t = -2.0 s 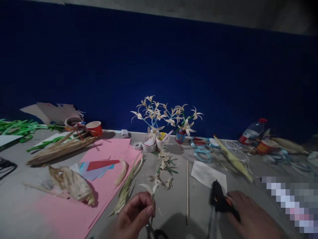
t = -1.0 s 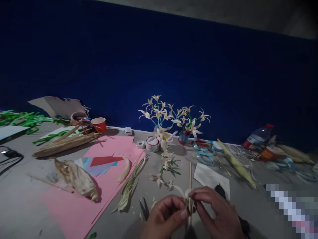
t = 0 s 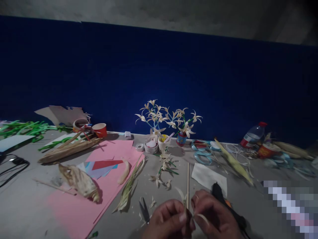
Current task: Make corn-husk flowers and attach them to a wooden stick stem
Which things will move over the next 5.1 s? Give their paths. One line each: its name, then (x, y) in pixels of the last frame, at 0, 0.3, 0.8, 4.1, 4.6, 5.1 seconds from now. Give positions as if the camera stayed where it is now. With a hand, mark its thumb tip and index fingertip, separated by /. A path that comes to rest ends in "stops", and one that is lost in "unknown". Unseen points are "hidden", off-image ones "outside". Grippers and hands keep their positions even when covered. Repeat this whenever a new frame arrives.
corn-husk flower on thin stem: (184, 201) (187, 201) (189, 203) (185, 203) (185, 205) (159, 185)
curled corn-husk petal: (201, 218) (203, 209) (198, 206) hidden hidden hidden
left hand: (185, 214)/(184, 220) (188, 216)/(185, 221) (191, 218)/(187, 222) (182, 211)/(183, 217) (182, 214)/(183, 215) (161, 195)/(157, 202)
right hand: (197, 217)/(197, 220) (200, 207)/(201, 212) (197, 205)/(198, 209) unknown

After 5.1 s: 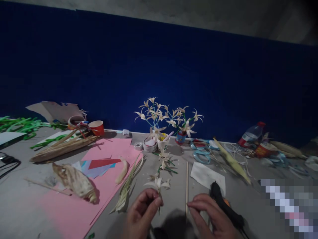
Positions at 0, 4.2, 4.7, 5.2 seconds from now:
corn-husk flower on thin stem: (158, 186) (182, 196) (166, 187) (148, 185)
left hand: (161, 196)/(157, 203) (185, 208)/(179, 211) (169, 203)/(164, 208) (153, 196)/(148, 203)

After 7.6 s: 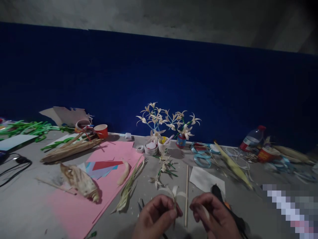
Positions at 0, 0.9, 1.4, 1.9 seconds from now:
corn-husk flower on thin stem: (174, 195) (188, 200) stops
curled corn-husk petal: (204, 211) (199, 217) (198, 214) (197, 212)
left hand: (178, 211)/(174, 215) (191, 216)/(184, 217) (190, 219)/(184, 216) (191, 220)/(185, 217)
right hand: (195, 204)/(196, 208) (198, 210)/(196, 210) (199, 207)/(195, 207) (198, 205)/(194, 204)

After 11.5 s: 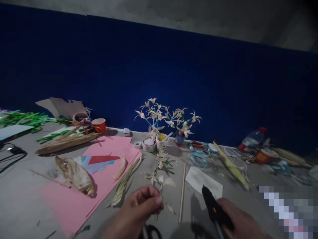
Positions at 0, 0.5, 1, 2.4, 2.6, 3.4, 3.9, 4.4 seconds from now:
corn-husk flower on thin stem: (161, 183) (150, 186) (150, 192) (168, 199) stops
black hot glue gun: (215, 208) (208, 204) (224, 224) stops
curled corn-husk petal: (170, 208) (170, 208) (165, 207) (165, 197) (166, 198) (168, 205) stops
left hand: (165, 197)/(158, 203) (151, 199)/(146, 207) (152, 204)/(146, 211) (170, 214)/(162, 216) (169, 213)/(161, 216) (172, 216)/(162, 216) stops
right hand: (228, 220)/(215, 206) (200, 208)/(193, 201) (172, 201)/(172, 208) (177, 200)/(176, 203) (176, 200)/(175, 203) (180, 204)/(177, 208) stops

